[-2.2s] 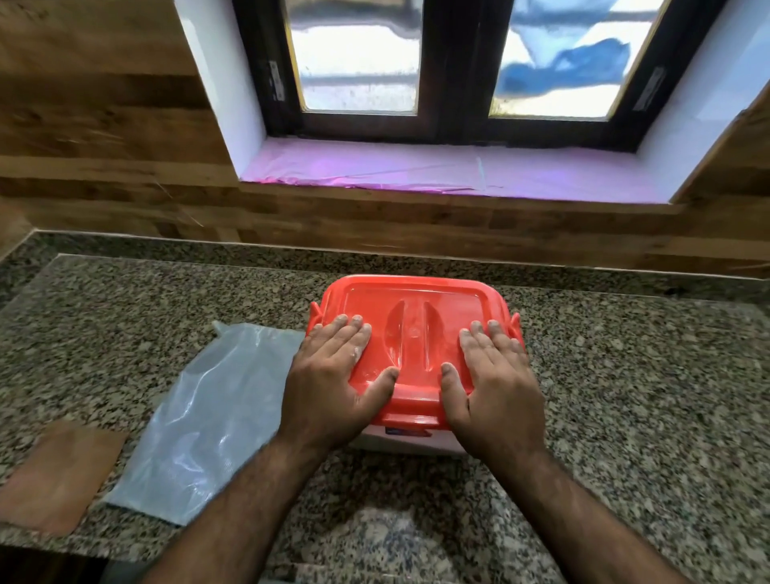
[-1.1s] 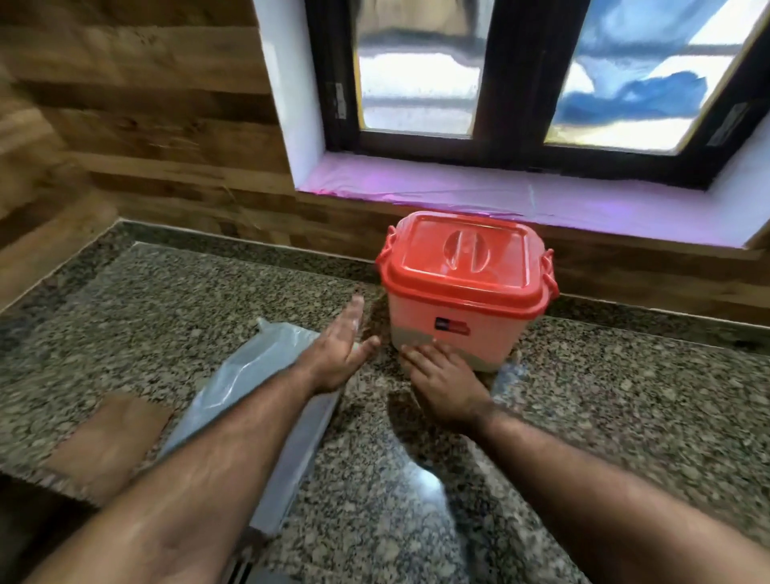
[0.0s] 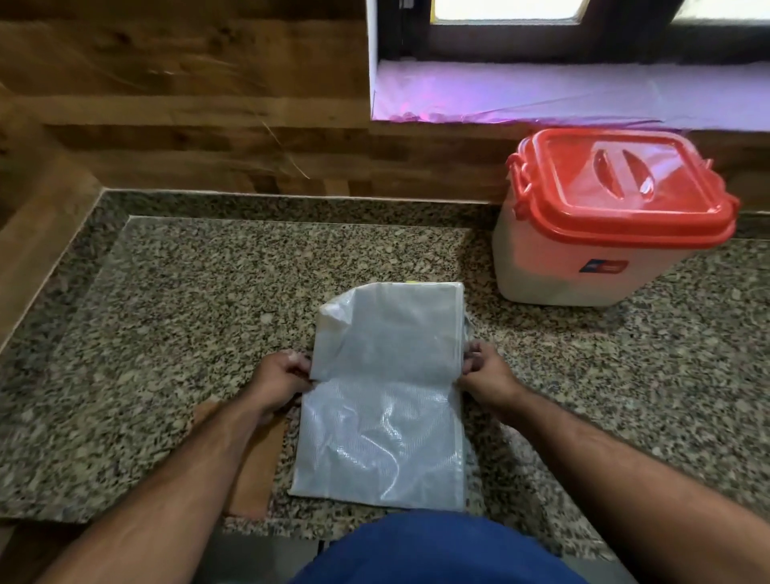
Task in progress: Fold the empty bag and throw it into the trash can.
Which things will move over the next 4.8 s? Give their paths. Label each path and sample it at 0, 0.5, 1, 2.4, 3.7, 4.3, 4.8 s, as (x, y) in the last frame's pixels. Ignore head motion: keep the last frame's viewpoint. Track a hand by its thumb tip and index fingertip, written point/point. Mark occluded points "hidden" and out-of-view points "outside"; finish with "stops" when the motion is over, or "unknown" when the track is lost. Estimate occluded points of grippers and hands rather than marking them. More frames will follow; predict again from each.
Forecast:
empty white plastic bag: (385, 391) (401, 426) (401, 442) (389, 387) outside outside outside
left hand: (309, 397)/(313, 383) (304, 396)/(312, 394) (397, 406)/(391, 385) (356, 371)/(358, 363) outside outside outside
right hand: (460, 387)/(457, 362) (462, 383)/(456, 387) (449, 385)/(443, 383) (441, 347)/(423, 335) outside outside outside

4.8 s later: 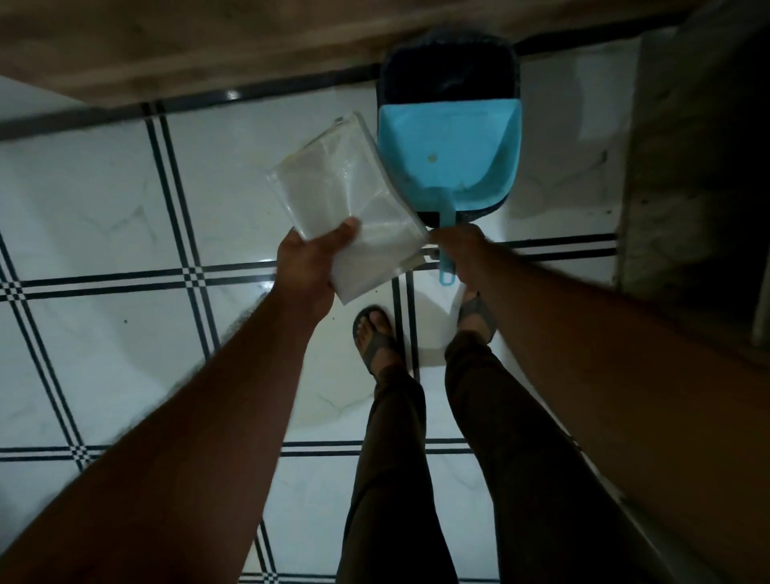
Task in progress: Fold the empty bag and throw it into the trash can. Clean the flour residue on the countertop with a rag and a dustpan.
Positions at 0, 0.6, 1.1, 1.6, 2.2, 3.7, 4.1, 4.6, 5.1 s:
empty white plastic bag: (349, 202) (531, 105) (505, 144) (484, 177) (484, 177) hidden hidden hidden hidden
blue dustpan: (449, 157) (661, 183) (619, 199) (726, 231) hidden hidden hidden hidden hidden
left hand: (359, 235)/(346, 222) (457, 143)/(455, 119) unknown
right hand: (423, 240)/(429, 239) (601, 248)/(599, 256) (568, 251)/(568, 262) (623, 287)/(616, 297) unknown

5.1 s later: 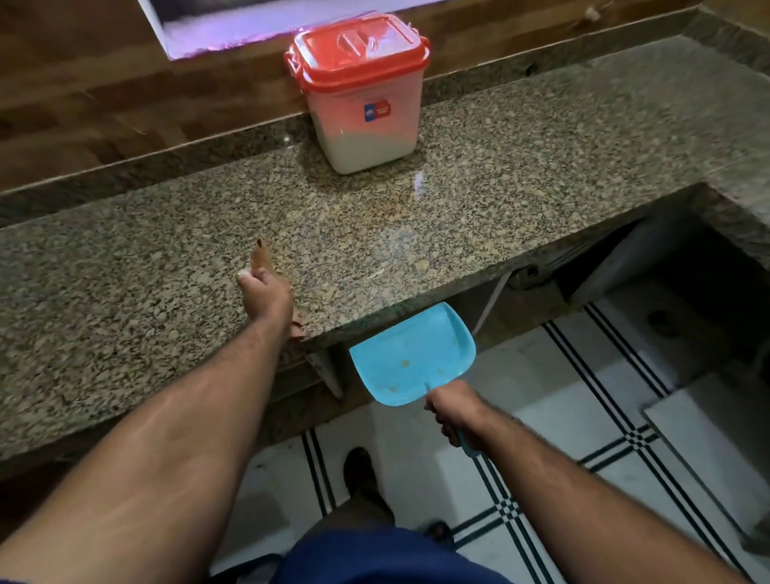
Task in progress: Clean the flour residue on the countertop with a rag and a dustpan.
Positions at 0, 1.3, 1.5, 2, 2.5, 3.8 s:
blue dustpan: (414, 355) (420, 320) (431, 318) (446, 310) (483, 301) (477, 305)
orange-brown rag: (265, 271) (406, 246) (378, 261) (388, 261) (455, 245) (450, 221)
left hand: (257, 271)/(262, 274) (378, 226)/(384, 232) (387, 264)/(383, 271) (399, 260)/(396, 262) (453, 242)/(447, 250) (433, 214)/(431, 220)
right hand: (439, 408)/(435, 398) (433, 354)/(432, 351) (437, 350)/(434, 348) (463, 340)/(460, 337) (499, 328)/(499, 322) (509, 330)/(510, 323)

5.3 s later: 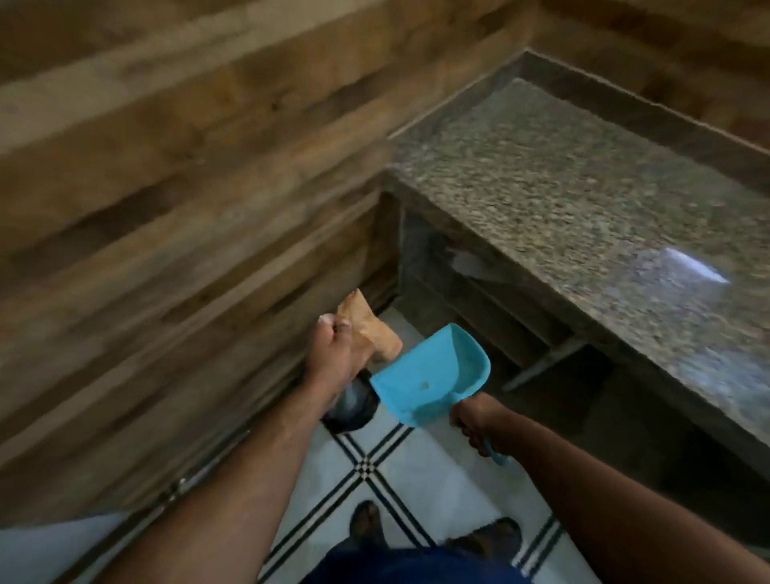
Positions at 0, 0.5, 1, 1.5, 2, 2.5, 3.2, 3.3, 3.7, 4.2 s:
blue dustpan: (432, 377) (356, 383) (357, 396) (356, 397) stops
orange-brown rag: (368, 328) (264, 407) (288, 437) (291, 435) (294, 445) (298, 419) (419, 260) (463, 247) (547, 230) (545, 230)
left hand: (343, 319)/(348, 322) (261, 407)/(260, 403) (272, 436)/(275, 432) (274, 429)/(286, 433) (288, 437)/(292, 440) (292, 416)/(294, 415) (397, 272)/(397, 264) (430, 259)/(434, 248) (518, 203)/(525, 190) (527, 237)/(516, 237)
right hand: (460, 424)/(461, 422) (350, 394)/(357, 399) (350, 393)/(353, 399) (349, 414)/(362, 421) (352, 424)/(361, 432) (331, 404)/(341, 410) (426, 238)/(429, 245) (474, 228)/(475, 236) (578, 221)/(579, 228) (553, 266)/(551, 254)

